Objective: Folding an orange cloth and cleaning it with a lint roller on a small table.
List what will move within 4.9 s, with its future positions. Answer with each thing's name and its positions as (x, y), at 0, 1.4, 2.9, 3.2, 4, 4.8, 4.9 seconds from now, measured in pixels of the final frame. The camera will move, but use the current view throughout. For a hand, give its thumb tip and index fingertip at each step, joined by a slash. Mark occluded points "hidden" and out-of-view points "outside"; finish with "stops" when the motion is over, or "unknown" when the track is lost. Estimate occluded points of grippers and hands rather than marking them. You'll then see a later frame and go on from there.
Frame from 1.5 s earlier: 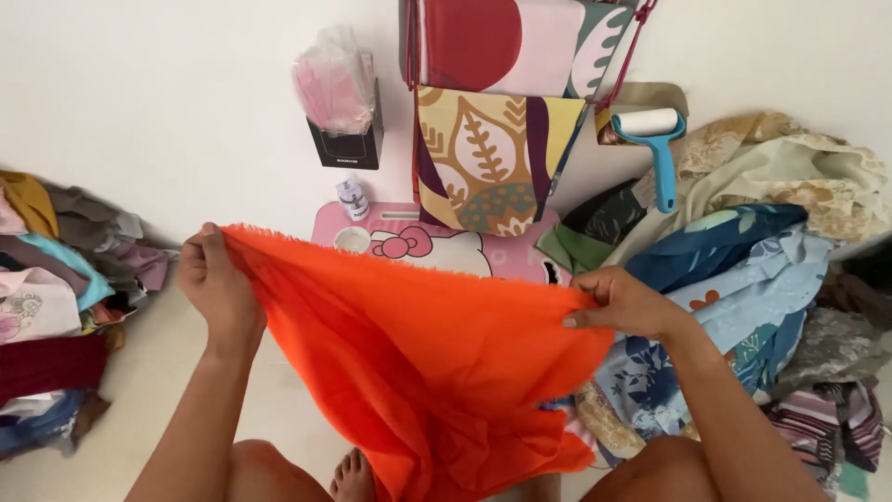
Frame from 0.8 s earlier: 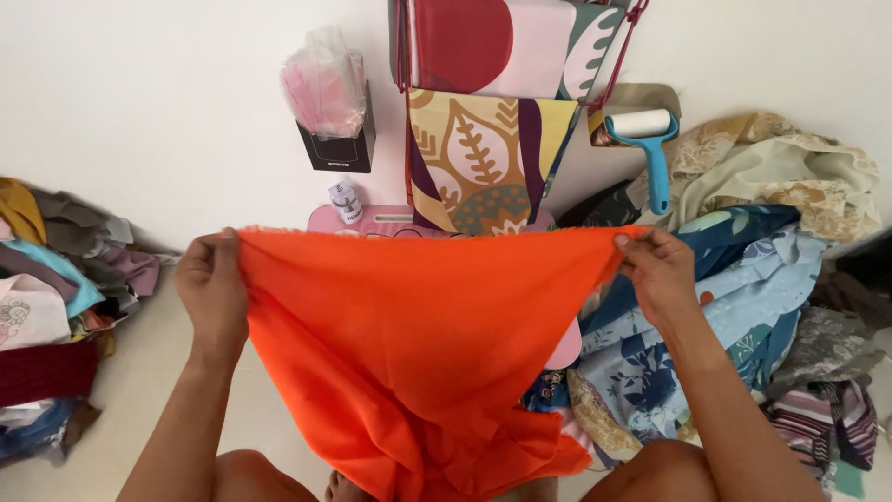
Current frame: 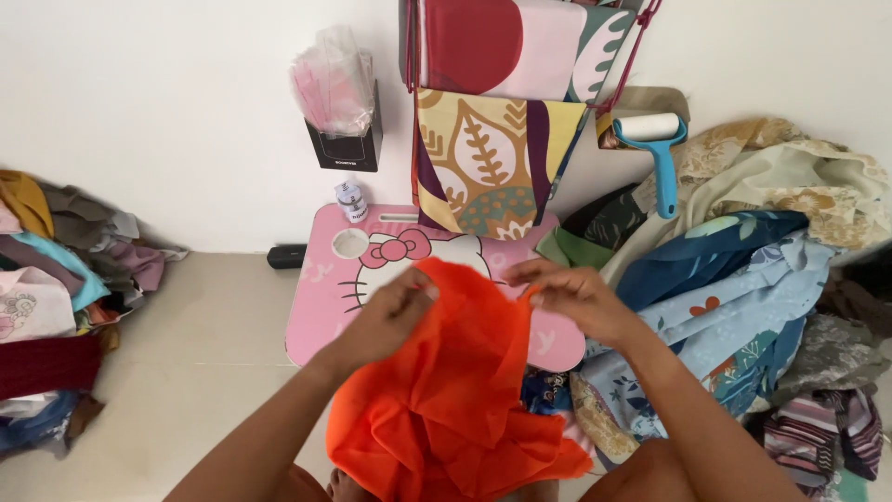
orange cloth: (449, 383) (466, 423) (472, 386) (468, 391) (470, 398) stops
left hand: (431, 300)/(427, 318) (471, 348)/(475, 359) (390, 365)/(417, 332) (439, 347)/(448, 338) (456, 332)/(462, 346) (461, 339)/(476, 343) (462, 340)/(477, 344)
right hand: (524, 302)/(516, 305) (493, 363)/(494, 369) (509, 297)/(503, 299) (482, 309)/(476, 310) (478, 309)/(469, 319) stops

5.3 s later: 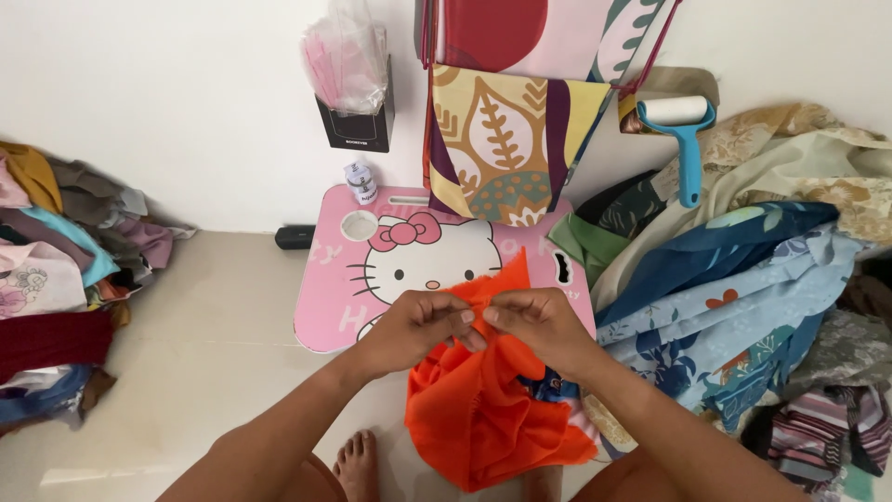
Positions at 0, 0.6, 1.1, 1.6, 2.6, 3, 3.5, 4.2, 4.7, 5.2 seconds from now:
orange cloth: (485, 390) (485, 386) (525, 354) (530, 356) (456, 350) (445, 366) (455, 405) (447, 400) (447, 367) (375, 350)
left hand: (473, 317)/(487, 324) (471, 357)/(468, 350) (455, 411)/(397, 375) (392, 365)/(350, 361) (107, 390)/(112, 386) (335, 279)/(297, 257) (491, 348)/(485, 328) (465, 314)/(464, 322) (455, 254)/(450, 261) (249, 182)/(253, 208)
right hand: (482, 312)/(470, 309) (504, 322)/(505, 326) (688, 268)/(670, 277) (765, 227)/(745, 227) (800, 245)/(798, 237) (600, 249)/(596, 252) (487, 309)/(483, 312) (471, 346)/(477, 322) (459, 391)/(475, 376) (449, 433)/(445, 430)

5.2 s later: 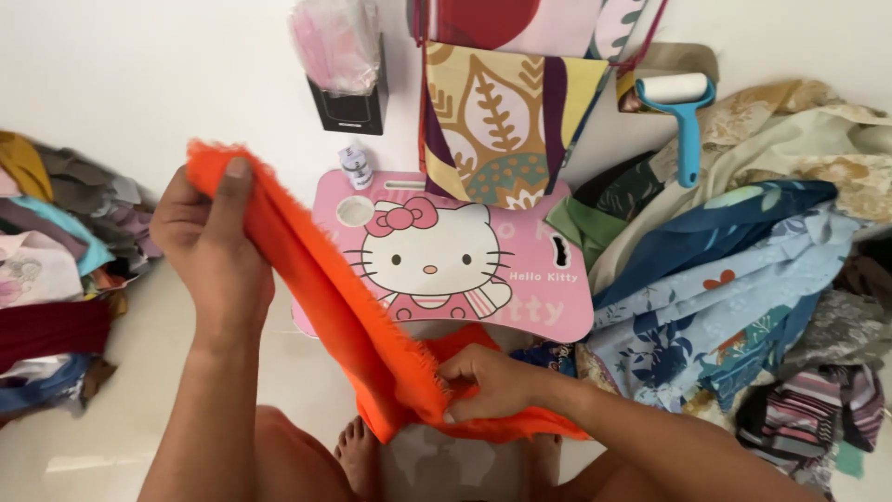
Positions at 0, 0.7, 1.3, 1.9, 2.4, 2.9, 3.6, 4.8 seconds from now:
orange cloth: (369, 335) (385, 324) (384, 314) (379, 325) (462, 381) (469, 379) (431, 349) (414, 349)
left hand: (235, 164)/(240, 191) (190, 187)/(195, 206) (191, 197)/(190, 210) (172, 209)/(174, 219) (478, 371)/(473, 301) (465, 338)/(471, 327) (404, 275)/(419, 264) (404, 274)/(416, 265)
right hand: (446, 417)/(442, 413) (503, 307)/(519, 312) (506, 297)/(505, 301) (498, 299)/(499, 304) (483, 332)/(482, 301) (483, 330)/(484, 300) (463, 352)/(478, 318) (446, 346)/(451, 326)

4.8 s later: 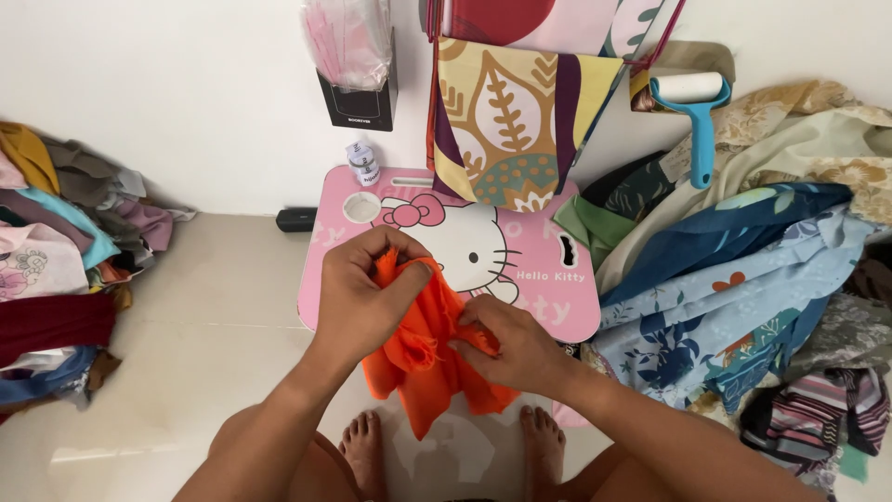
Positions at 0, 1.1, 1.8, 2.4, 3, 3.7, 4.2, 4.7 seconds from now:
orange cloth: (425, 346) (395, 319) (380, 314) (429, 339) (462, 368) (433, 360) (419, 341) (414, 333)
left hand: (417, 271)/(429, 261) (326, 230)/(331, 218) (278, 233)/(283, 227) (424, 296)/(413, 247) (472, 328)/(476, 324) (450, 288)/(458, 289) (420, 254)/(423, 252) (400, 245)/(403, 248)
right hand: (456, 343)/(461, 323) (464, 329)/(470, 329) (502, 308)/(504, 299) (498, 316)/(499, 309) (495, 325)/(498, 309) (470, 342)/(481, 316) (463, 346)/(459, 323) (473, 330)/(474, 330)

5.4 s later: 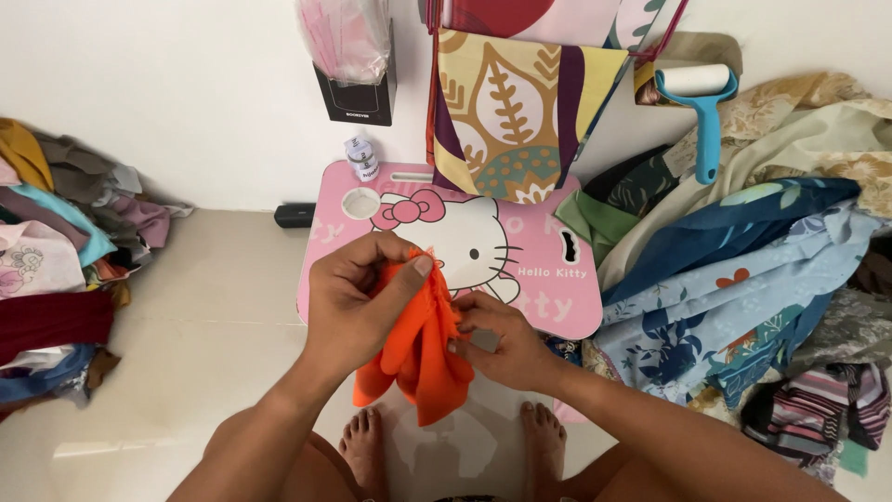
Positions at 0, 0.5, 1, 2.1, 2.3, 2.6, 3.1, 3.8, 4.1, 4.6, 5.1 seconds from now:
orange cloth: (418, 346) (411, 335) (413, 335) (382, 321) (378, 313) (382, 309) (400, 307) (441, 315) (462, 344) (472, 384) (464, 368)
left hand: (429, 262)/(429, 265) (391, 247)/(394, 251) (406, 249)/(406, 253) (257, 199)/(264, 215) (251, 196)/(258, 218) (244, 195)/(250, 216) (259, 203)/(264, 220) (298, 229)/(301, 229) (413, 292)/(408, 252) (497, 341)/(499, 333) (478, 312)/(483, 311)
right hand: (447, 342)/(454, 335) (458, 351)/(464, 345) (439, 363)/(451, 357) (488, 343)/(526, 341) (494, 331)/(524, 329) (508, 314)/(529, 315) (534, 292)/(558, 287) (577, 265)/(593, 245) (552, 297)/(561, 266) (512, 331)/(510, 302) (524, 315)/(528, 308)

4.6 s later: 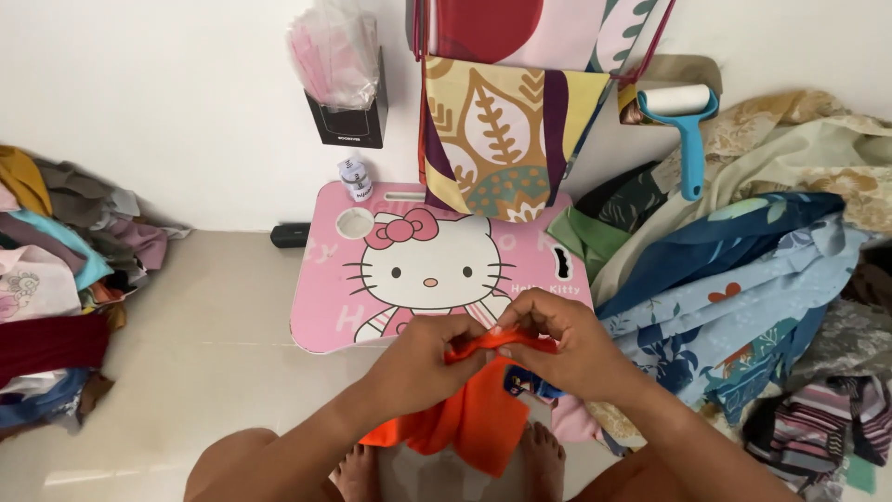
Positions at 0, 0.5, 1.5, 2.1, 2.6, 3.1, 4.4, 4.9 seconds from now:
orange cloth: (460, 404) (452, 388) (451, 397) (449, 396) (447, 393) (450, 394) (452, 369) (446, 376)
left hand: (485, 360)/(488, 352) (465, 332)/(470, 330) (469, 347)/(477, 345) (465, 339)/(470, 332) (456, 342)/(452, 341) (458, 354)/(458, 351) (455, 319)/(457, 323) (414, 269)/(448, 272)
right hand: (500, 350)/(497, 321) (512, 333)/(515, 326) (478, 363)/(503, 354) (488, 342)/(507, 328) (497, 340)/(512, 323) (501, 331)/(508, 319) (516, 301)/(527, 299) (488, 323)/(478, 314)

